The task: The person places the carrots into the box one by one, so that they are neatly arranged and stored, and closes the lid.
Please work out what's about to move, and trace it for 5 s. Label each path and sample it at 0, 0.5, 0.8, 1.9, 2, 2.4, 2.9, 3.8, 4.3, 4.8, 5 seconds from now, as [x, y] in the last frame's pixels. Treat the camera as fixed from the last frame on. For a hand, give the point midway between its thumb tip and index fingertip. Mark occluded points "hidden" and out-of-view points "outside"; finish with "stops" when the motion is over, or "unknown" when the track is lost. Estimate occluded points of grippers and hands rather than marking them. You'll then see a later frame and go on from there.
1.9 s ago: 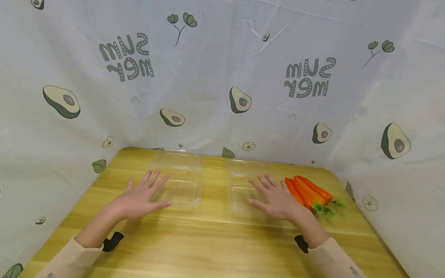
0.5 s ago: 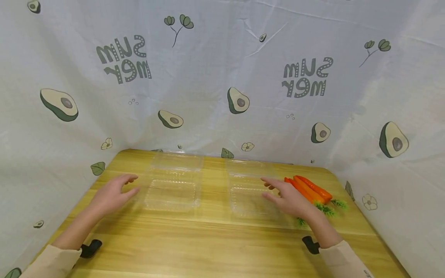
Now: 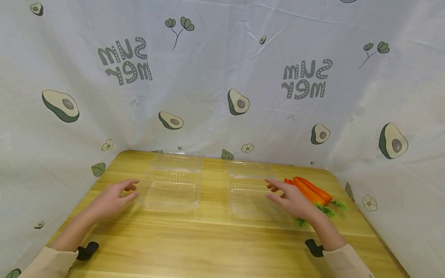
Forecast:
orange carrot with green top: [289, 184] [289, 184] [289, 184] [289, 184] [289, 184] [289, 184] [289, 184] [294, 197] [294, 197] [296, 195] [296, 193]
right hand: [274, 189] [281, 187] [286, 187] [305, 192] [306, 193] [307, 197] [308, 203] [310, 206] [308, 206] [309, 210] [309, 210]

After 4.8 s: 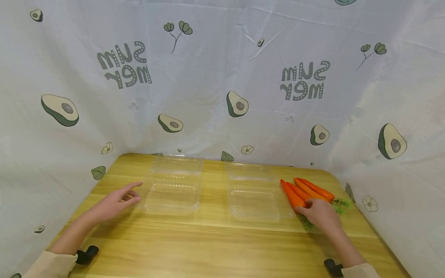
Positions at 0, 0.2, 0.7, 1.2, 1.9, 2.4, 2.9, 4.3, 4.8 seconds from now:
orange carrot with green top: [293, 197] [293, 196] [293, 196] [293, 196] [293, 197] [293, 196] [293, 194] [292, 182] [286, 178]
right hand: [309, 211] [310, 211] [310, 207] [310, 207] [309, 210] [311, 207] [313, 204] [314, 191] [306, 188]

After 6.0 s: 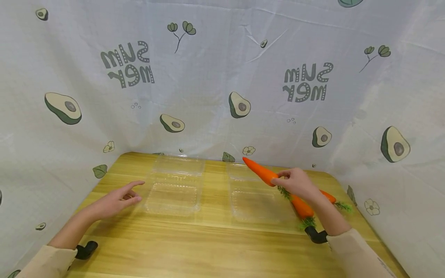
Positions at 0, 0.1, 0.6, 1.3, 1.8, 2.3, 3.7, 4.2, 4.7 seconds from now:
orange carrot with green top: [262, 172] [259, 171] [247, 169] [234, 167] [227, 166] [216, 165] [186, 176] [180, 180] [177, 185]
right hand: [282, 180] [279, 180] [267, 177] [254, 175] [247, 173] [237, 172] [208, 178] [204, 182] [201, 185]

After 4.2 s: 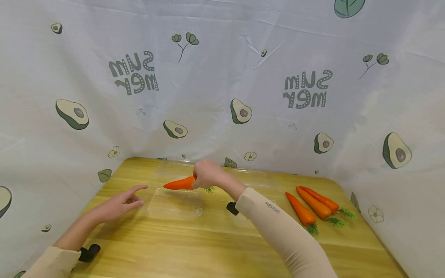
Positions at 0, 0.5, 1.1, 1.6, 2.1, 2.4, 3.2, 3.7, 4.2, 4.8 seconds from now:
orange carrot with green top: [181, 184] [179, 189] [174, 191] stops
right hand: [205, 186] [203, 189] [199, 192] [199, 195] [198, 194] [199, 192] [208, 187] [222, 185] [233, 186] [248, 186]

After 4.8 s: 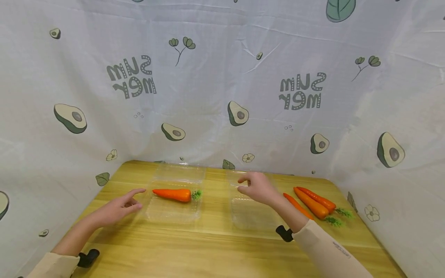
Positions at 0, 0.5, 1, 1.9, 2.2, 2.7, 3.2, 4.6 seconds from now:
right hand: [246, 187] [257, 189] [268, 192] [283, 196] [289, 198] [298, 201] [303, 206] [312, 214]

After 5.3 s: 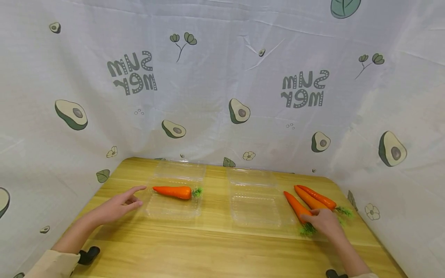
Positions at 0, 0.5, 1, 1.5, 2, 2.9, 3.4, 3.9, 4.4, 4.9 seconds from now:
orange carrot with green top: [298, 208] [298, 209] [298, 208] [298, 207] [298, 208] [298, 207] [299, 205] [299, 199] [299, 193] [296, 189]
right hand: [314, 216] [316, 219] [316, 219] [317, 219] [317, 219] [317, 218] [318, 216] [319, 210] [320, 203] [317, 199]

